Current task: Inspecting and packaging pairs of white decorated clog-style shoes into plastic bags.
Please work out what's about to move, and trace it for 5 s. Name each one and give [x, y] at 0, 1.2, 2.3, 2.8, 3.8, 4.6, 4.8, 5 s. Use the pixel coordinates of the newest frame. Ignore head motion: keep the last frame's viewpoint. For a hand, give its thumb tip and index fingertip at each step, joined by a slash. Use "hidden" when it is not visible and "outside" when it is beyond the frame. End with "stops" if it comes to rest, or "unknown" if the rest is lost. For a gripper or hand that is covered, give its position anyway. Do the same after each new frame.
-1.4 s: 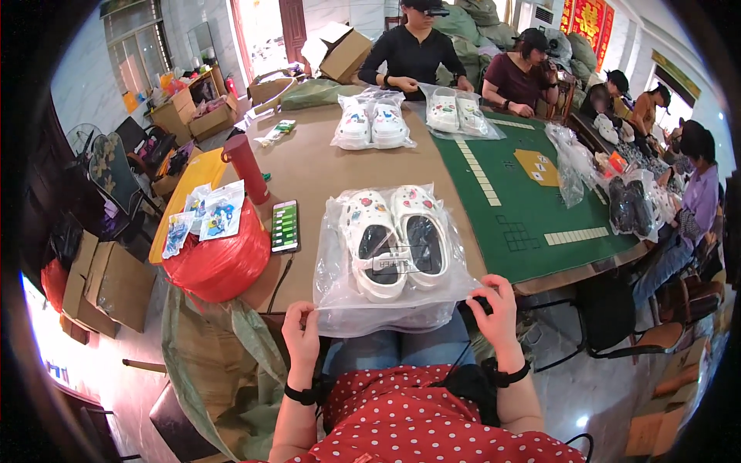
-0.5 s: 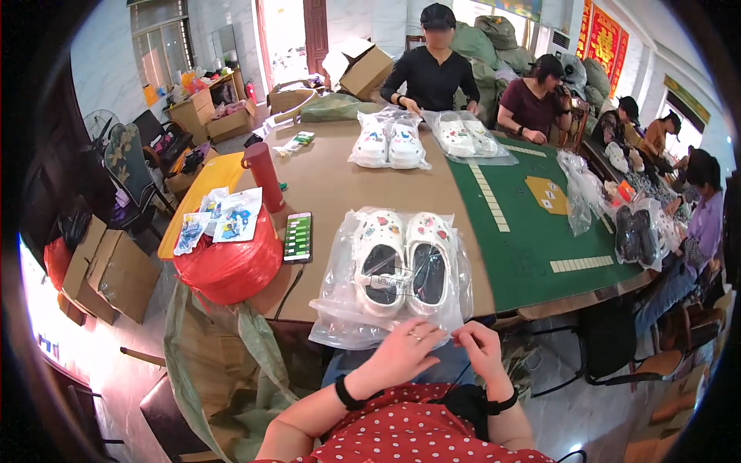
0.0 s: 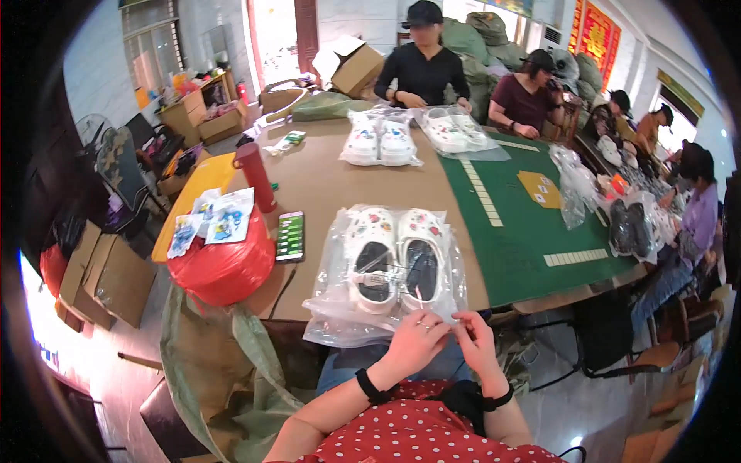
left hand: [445, 342]/[449, 329] [332, 331]/[332, 326] [339, 339]/[335, 336] [328, 342]/[330, 339] [339, 341]/[338, 328] [427, 331]/[431, 326] [397, 336]/[402, 332] [381, 339]/[384, 331]
right hand: [457, 327]/[455, 317] [489, 310]/[492, 304] [357, 345]/[348, 334] [361, 344]/[362, 336] [483, 323]/[489, 309] [475, 326]/[484, 323] stops

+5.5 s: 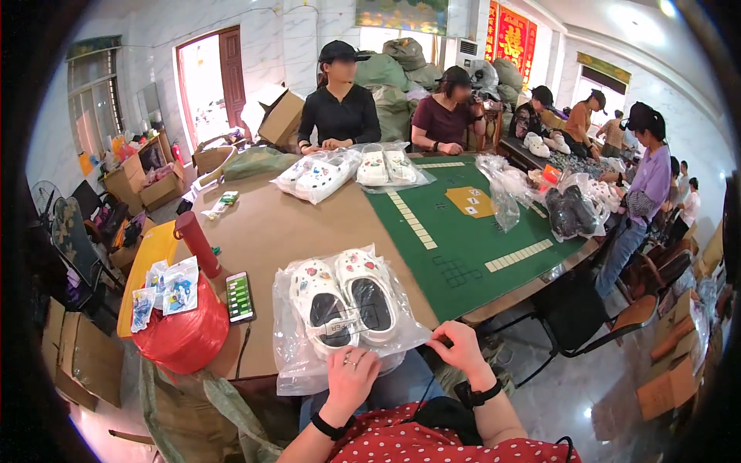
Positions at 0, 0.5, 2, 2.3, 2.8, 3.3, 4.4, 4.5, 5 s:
left hand: [378, 365]/[377, 355] [378, 363]/[379, 355] [292, 382]/[287, 377] [305, 386]/[302, 380] [301, 391]/[294, 384] [288, 387]/[280, 385] [276, 381]/[264, 376] [274, 378]/[262, 372] [321, 379]/[317, 370]
right hand: [429, 343]/[436, 338] [432, 341]/[441, 337] [404, 356]/[411, 347] [318, 394]/[312, 380] [309, 393]/[307, 383] [329, 381]/[328, 372] [425, 352]/[425, 341] [431, 348]/[433, 334] [430, 347]/[432, 340]

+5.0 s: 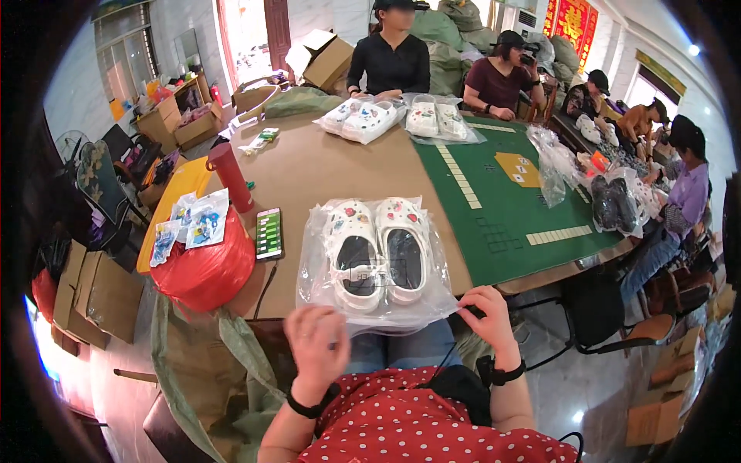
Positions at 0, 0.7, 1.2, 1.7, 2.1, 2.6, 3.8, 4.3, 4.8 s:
pair of white clogs in clear plastic bag: [375, 258] [376, 258] [377, 259] [375, 262] [376, 269] stops
left hand: [344, 330]/[342, 319] [409, 322]/[413, 314] [327, 329]/[330, 322] [323, 277]/[306, 260] [353, 294]/[336, 270] [352, 305]/[326, 281] [352, 305]/[323, 282] [351, 306]/[323, 283] [344, 301]/[320, 279]
right hand: [460, 311]/[464, 304] [457, 309]/[463, 305] [461, 301]/[468, 298] [446, 265]/[448, 257] [410, 284]/[429, 262] [414, 291]/[432, 270] stops

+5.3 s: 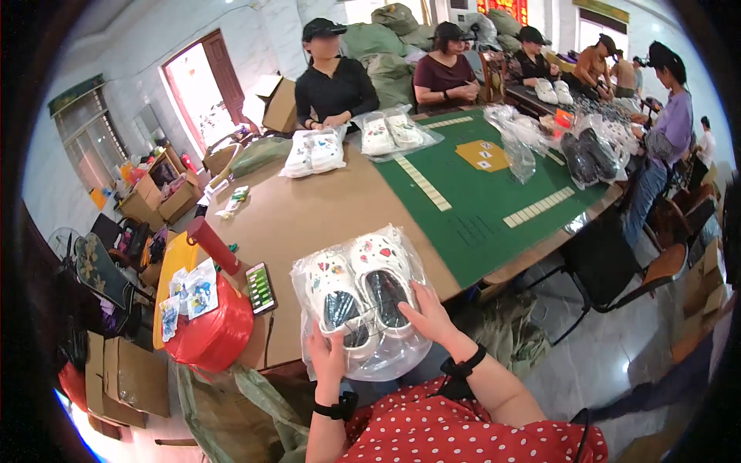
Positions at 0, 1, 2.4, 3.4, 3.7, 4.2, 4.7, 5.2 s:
left hand: [340, 334]/[316, 319] [348, 331]/[321, 315] [350, 333]/[324, 317] [358, 323]/[327, 310] [356, 325]/[323, 310] [368, 344]/[327, 319] [345, 341]/[320, 323] [346, 347]/[321, 324]
right hand: [401, 307]/[413, 282] [405, 304]/[416, 279] [407, 304]/[417, 280] [425, 289]/[431, 273] [423, 289]/[428, 273] [427, 310]/[430, 284] [407, 330]/[420, 289] [410, 339]/[421, 292]

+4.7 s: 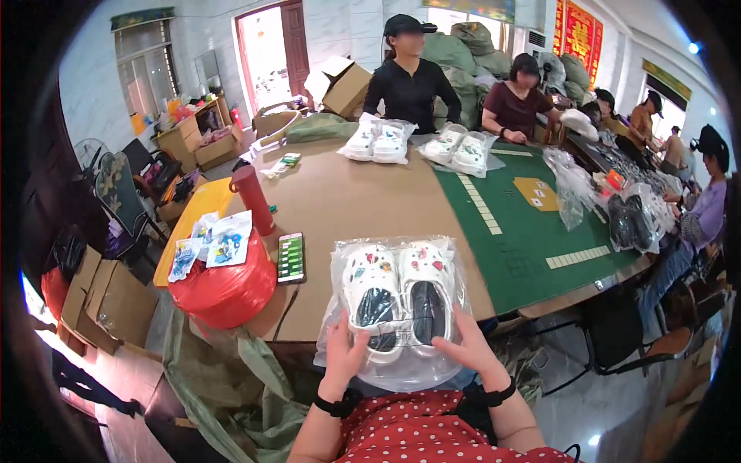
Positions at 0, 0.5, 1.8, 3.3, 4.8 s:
left hand: [367, 335]/[345, 310] [366, 341]/[347, 311] [374, 364]/[344, 322] [372, 328]/[338, 300] [362, 346]/[339, 314]
right hand: [436, 340]/[457, 303] [437, 350]/[457, 306] [434, 366]/[459, 305] [438, 320]/[460, 288] [443, 356]/[456, 303]

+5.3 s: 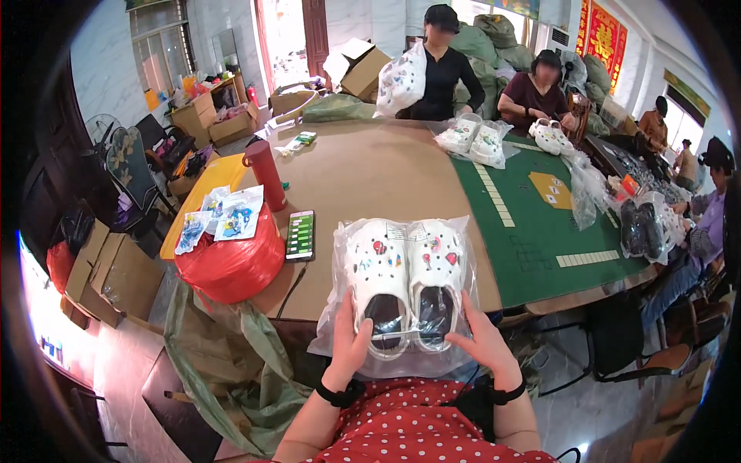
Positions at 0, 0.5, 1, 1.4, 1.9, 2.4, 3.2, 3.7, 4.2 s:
pair of white clogs in clear plastic bag: [405, 289] [403, 284] [401, 285] [402, 285] [398, 289] [398, 289] [406, 288] [417, 268] [409, 271]
left hand: [369, 322]/[348, 289] [367, 308]/[349, 282] [359, 307]/[346, 283] [357, 307]/[345, 281] [354, 309]/[343, 283] [350, 301]/[340, 281] [341, 311]/[347, 278] [377, 352]/[355, 292] [380, 341]/[370, 306]
right hand: [447, 338]/[467, 292] [449, 324]/[462, 299] [447, 323]/[458, 297] [447, 323]/[458, 293] [445, 325]/[458, 293] [443, 316]/[455, 289] [455, 296]/[456, 286] [474, 309]/[482, 264] [468, 326]/[490, 274]

